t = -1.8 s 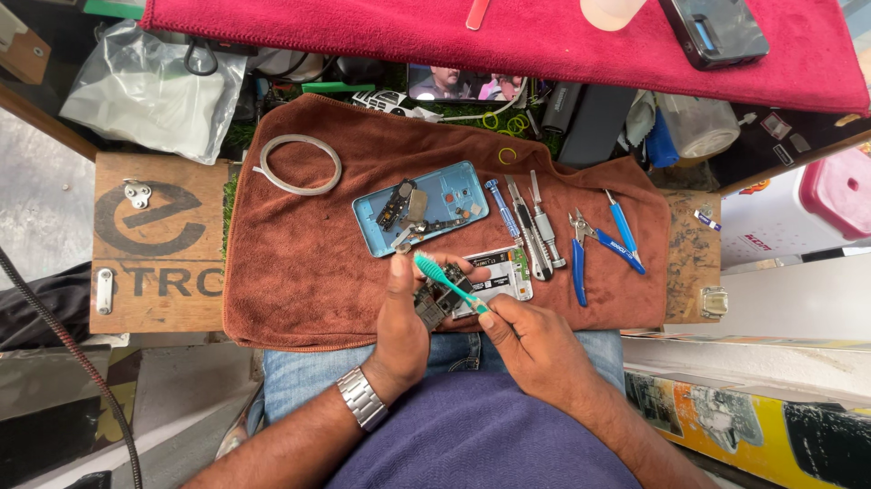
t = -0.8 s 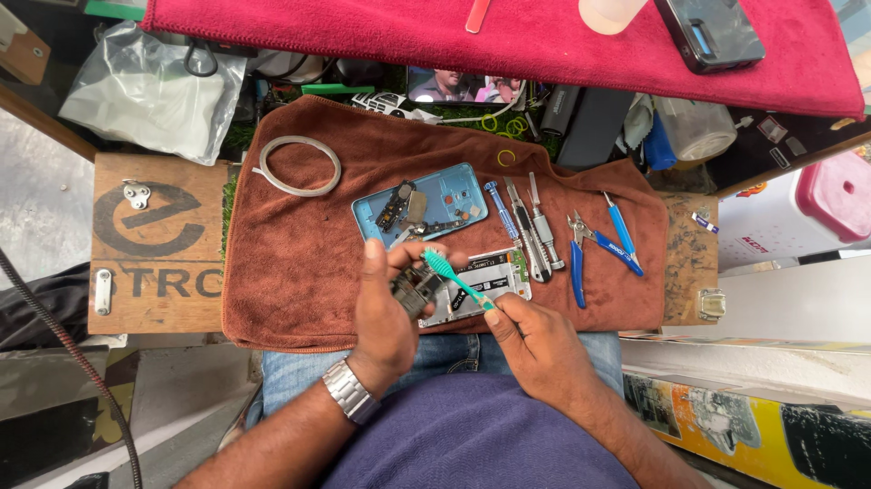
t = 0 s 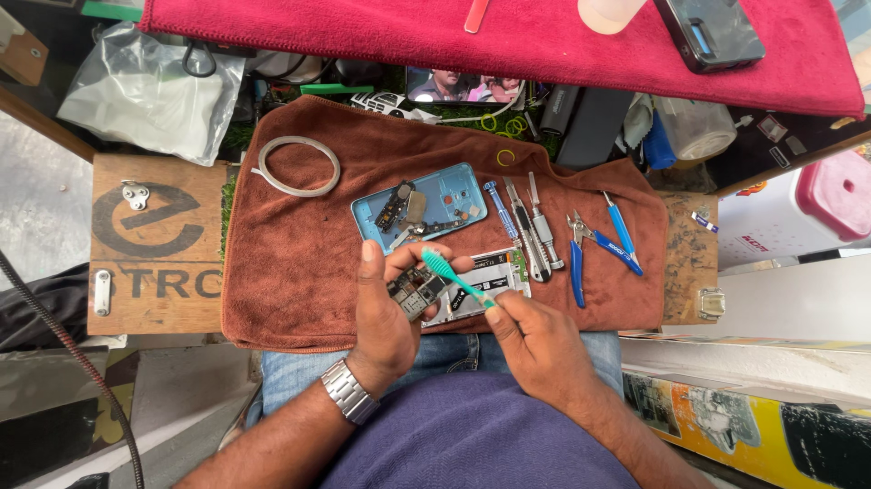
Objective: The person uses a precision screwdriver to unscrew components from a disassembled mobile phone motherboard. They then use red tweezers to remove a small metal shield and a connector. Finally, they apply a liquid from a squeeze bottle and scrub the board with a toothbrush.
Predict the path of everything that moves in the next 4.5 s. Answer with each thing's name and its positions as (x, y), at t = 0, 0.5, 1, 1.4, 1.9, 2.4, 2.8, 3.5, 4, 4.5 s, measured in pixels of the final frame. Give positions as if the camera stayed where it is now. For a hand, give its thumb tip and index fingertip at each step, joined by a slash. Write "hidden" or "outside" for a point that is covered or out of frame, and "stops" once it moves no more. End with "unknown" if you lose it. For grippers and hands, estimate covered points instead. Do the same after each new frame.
green toothbrush: (475, 292) (480, 291) (465, 305) (464, 312) (477, 292) (464, 295) (438, 314) (441, 314) (453, 315) (469, 297)
phone motherboard: (416, 288) (414, 284) (402, 272) (410, 276) (421, 283) (414, 281) (431, 284) (410, 269) (418, 280) (417, 281)
left hand: (364, 244)/(442, 257) (356, 248)/(438, 255) (340, 234)/(418, 238) (348, 238)/(429, 246) (365, 238)/(447, 253) (349, 232)/(438, 246) (360, 233)/(452, 251) (337, 226)/(428, 234) (348, 232)/(437, 244) (356, 234)/(441, 253)
right hand: (488, 312)/(493, 317) (496, 307)/(502, 316) (485, 318)/(497, 331) (481, 324)/(496, 334) (491, 308)/(498, 317) (492, 309)/(498, 311) (477, 327)/(492, 335) (485, 322)/(490, 325) (488, 322)/(499, 332) (496, 310)/(503, 313)

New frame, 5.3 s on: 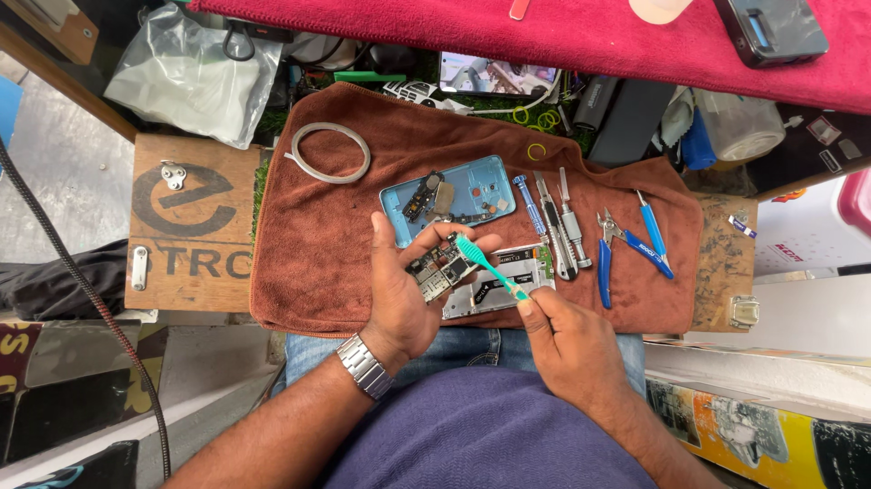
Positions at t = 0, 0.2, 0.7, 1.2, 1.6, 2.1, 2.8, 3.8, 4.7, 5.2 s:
green toothbrush: (508, 284) (508, 287) (502, 292) (601, 225) stops
phone motherboard: (441, 268) (441, 268) (423, 251) (434, 255) (440, 253) (489, 266) (495, 265) (499, 268) stops
black and silver utility knife: (555, 228) (555, 228) (555, 228) (555, 228) (555, 228) (558, 219) (550, 294) (537, 283) (536, 278) (530, 277)
left hand: (371, 215)/(466, 234) (376, 218)/(468, 236) (353, 209)/(442, 217) (369, 210)/(454, 220) (402, 215)/(458, 222) (480, 272)/(478, 240) (489, 265)/(496, 245) (489, 263)/(505, 247) (490, 258)/(509, 260) (492, 258)/(508, 261)
right hand: (524, 304)/(529, 311) (523, 306)/(530, 315) (518, 307)/(528, 321) (596, 247)/(610, 230) (560, 243)/(562, 219) (551, 221)/(560, 211) (531, 299)/(533, 272) (540, 290)/(530, 265) (535, 289)/(530, 266) (532, 287)/(527, 265)

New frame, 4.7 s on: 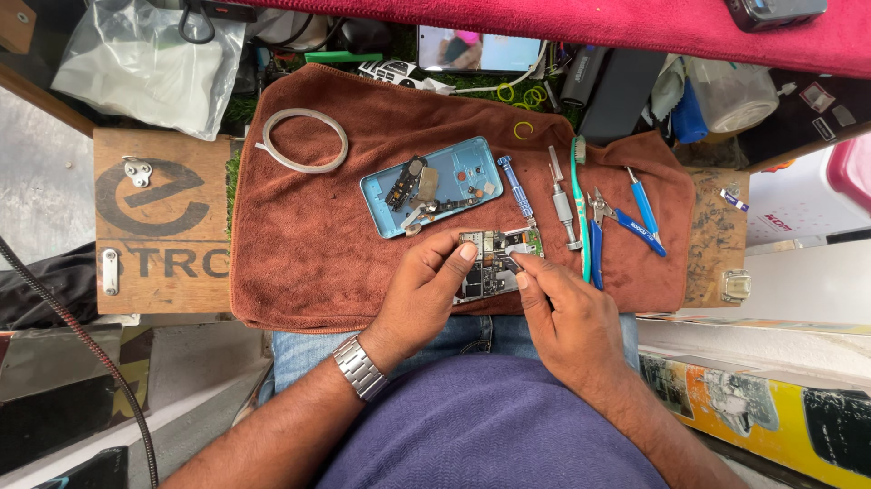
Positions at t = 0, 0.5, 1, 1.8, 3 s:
right hand: (522, 278)/(516, 255) (518, 277)/(512, 254) (516, 279)/(512, 256) (517, 282)/(510, 255) (506, 287)/(508, 266)

